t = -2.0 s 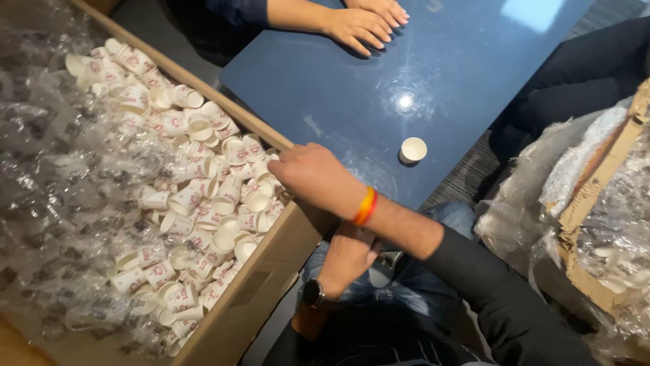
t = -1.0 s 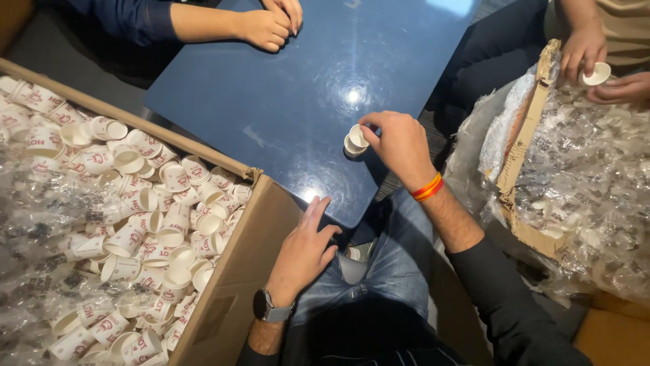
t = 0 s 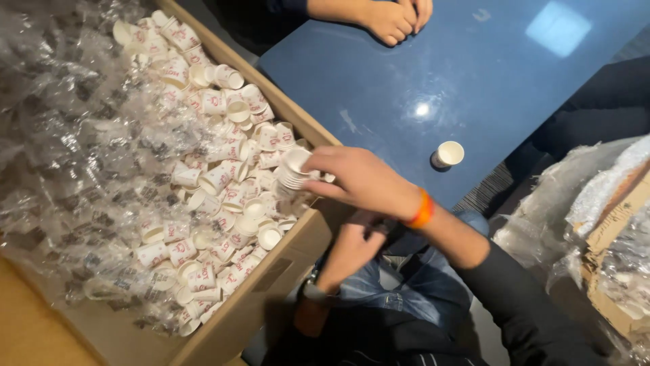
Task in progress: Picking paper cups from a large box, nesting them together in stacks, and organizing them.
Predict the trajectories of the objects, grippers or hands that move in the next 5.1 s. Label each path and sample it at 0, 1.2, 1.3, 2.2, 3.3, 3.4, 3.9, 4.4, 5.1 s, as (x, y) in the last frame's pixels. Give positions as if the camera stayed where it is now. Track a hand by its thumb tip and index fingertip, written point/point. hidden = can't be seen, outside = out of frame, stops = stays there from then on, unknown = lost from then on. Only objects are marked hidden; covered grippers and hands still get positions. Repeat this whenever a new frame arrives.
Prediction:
short stack of paper cups: (294, 170) (418, 181) (418, 182) (423, 181) (414, 186) (415, 187) (413, 187) (414, 184) (459, 117)
left hand: (389, 234)/(391, 215) (424, 179)/(422, 174) (424, 181)/(424, 176) (427, 188)/(428, 173) (427, 186)/(418, 172) (428, 188)/(417, 175) (425, 188)/(420, 177) (426, 187)/(422, 173) (464, 140)/(475, 103)
right hand: (306, 188)/(307, 175) (459, 182)/(470, 160) (444, 195)/(444, 173) (448, 194)/(449, 186) (473, 173)/(473, 158) (460, 179)/(468, 158) (485, 167)/(489, 156) (442, 203)/(440, 190) (508, 147)/(515, 138)

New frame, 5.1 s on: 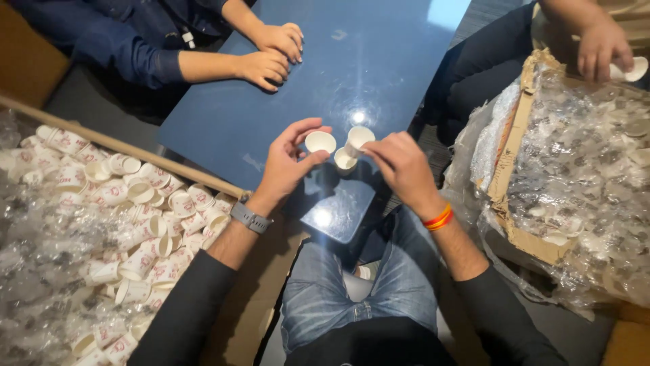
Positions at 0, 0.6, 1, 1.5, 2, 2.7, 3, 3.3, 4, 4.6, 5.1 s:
short stack of paper cups: (319, 145) (338, 150) hidden hidden hidden hidden hidden hidden hidden hidden hidden
short stack of paper cups: hidden hidden hidden hidden hidden (166, 312) (302, 251) (344, 212) (320, 194) (323, 196) (328, 198)
left hand: (332, 163)/(327, 128) (348, 162)/(334, 130) (349, 167)/(323, 120) (282, 155)/(278, 143) unknown
right hand: (368, 155)/(368, 146) (368, 176)/(369, 160) (364, 183)/(365, 169) outside outside (184, 319)/(184, 309) (315, 256)/(310, 245) (361, 219)/(362, 212) (334, 199)/(332, 176) (353, 166)/(355, 157) (345, 181)/(342, 159)

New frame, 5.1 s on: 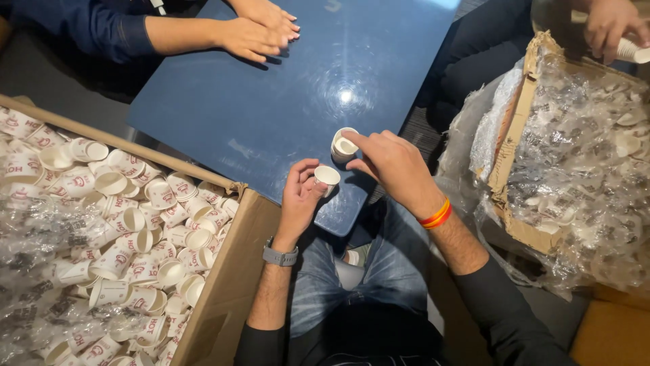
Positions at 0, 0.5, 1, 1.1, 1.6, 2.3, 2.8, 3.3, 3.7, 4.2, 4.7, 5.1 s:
short stack of paper cups: (326, 179) (352, 149) hidden hidden hidden hidden hidden hidden hidden hidden hidden hidden
short stack of paper cups: hidden hidden hidden hidden hidden hidden hidden hidden hidden hidden (186, 197) (285, 194)
left hand: (324, 184)/(316, 161) (317, 183)/(317, 158) (324, 179)/(325, 172) (325, 180)/(326, 174) (328, 184)/(329, 183) (328, 183)/(328, 183) (349, 205)/(343, 186) (348, 212)/(342, 196) (345, 214)/(342, 199) (331, 219)/(330, 206) (300, 233)/(297, 220) (294, 206)/(279, 179)
right hand: (350, 162)/(348, 138) (355, 171)/(354, 159) (356, 156)/(353, 135) (360, 158)/(360, 135) (361, 180)/(373, 169) (358, 178)/(366, 173) (245, 228)/(245, 211) (195, 201)/(190, 197) (205, 201)/(200, 200) (189, 194)/(186, 190) (193, 210)/(195, 192) (290, 203)/(289, 196)

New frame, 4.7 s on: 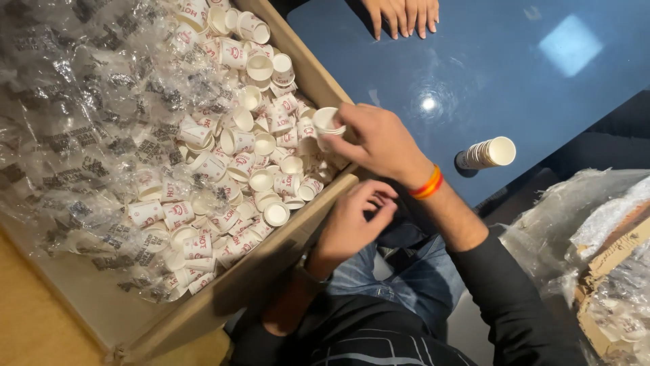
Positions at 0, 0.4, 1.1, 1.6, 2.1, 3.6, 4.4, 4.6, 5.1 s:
short stack of paper cups: (329, 126) (409, 172) (463, 178) (455, 188) (496, 149) hidden hidden hidden hidden
nested paper cups: hidden hidden (537, 148) (508, 135) hidden hidden hidden hidden hidden
left hand: (398, 215)/(396, 201) (404, 187)/(397, 155) (463, 195)/(467, 163) (454, 202)/(453, 171) (500, 171)/(487, 135) (485, 171)/(490, 141) (480, 180)/(484, 142) stops
right hand: (328, 141)/(337, 126) (424, 185)/(421, 177) (534, 169)/(538, 157) (490, 158)/(516, 133) (521, 188)/(537, 182) (488, 169)/(507, 142) (486, 168)/(503, 145) stops

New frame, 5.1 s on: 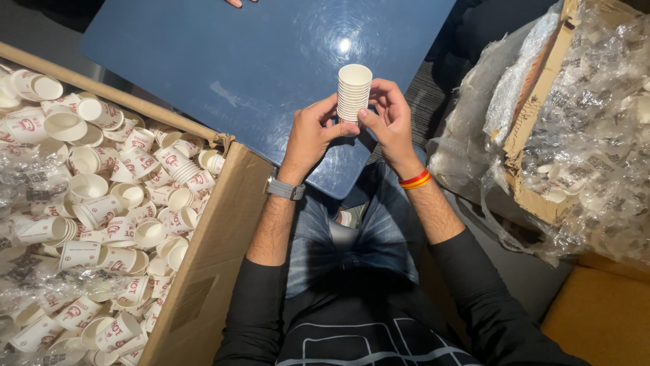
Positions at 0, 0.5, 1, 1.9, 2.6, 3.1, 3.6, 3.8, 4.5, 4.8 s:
tall stack of paper cups: (353, 95) (354, 95) (353, 96) (355, 99) (357, 99) (351, 93) (334, 99) stops
left hand: (360, 129)/(349, 88) (362, 130)/(351, 94) (361, 131)/(350, 91) (361, 133)/(350, 90) (362, 134)/(350, 90) (349, 117)/(336, 82) (334, 164)/(321, 142) (325, 184)/(319, 169) (298, 196)/(299, 187) (300, 194)/(299, 183)
right hand: (361, 111)/(366, 83) (364, 107)/(367, 84) (365, 105)/(368, 85) (369, 100)/(367, 87) (374, 95)/(367, 85) (342, 117)/(357, 75) (190, 205)/(163, 198) (163, 185)/(153, 187) (124, 164)/(93, 160) (105, 163)/(61, 168)

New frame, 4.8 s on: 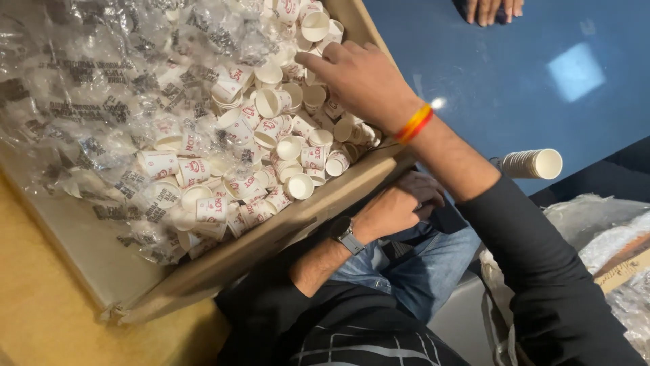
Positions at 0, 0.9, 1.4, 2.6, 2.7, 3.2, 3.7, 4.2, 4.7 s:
tall stack of paper cups: (529, 165) (517, 168) (530, 173) (523, 177) (523, 179) (519, 171) (526, 176) (519, 178) (528, 166)
white paper cup: hidden hidden hidden (589, 185) (569, 182) hidden hidden hidden hidden
left hand: (433, 213)/(440, 205) (503, 191)/(515, 153) (505, 189)/(518, 157) (507, 196)/(519, 166) (507, 195)/(520, 166) (490, 186)/(497, 155) (496, 201)/(509, 140) (501, 194)/(510, 168) (496, 180)/(512, 158)
right hand: (333, 83)/(310, 63) (541, 183)/(555, 175) (541, 176)/(581, 160) (574, 205)/(589, 193) (563, 203)/(572, 190) (429, 158)/(427, 146) (359, 102)/(355, 87) (575, 202)/(583, 188) (411, 157)/(404, 145)

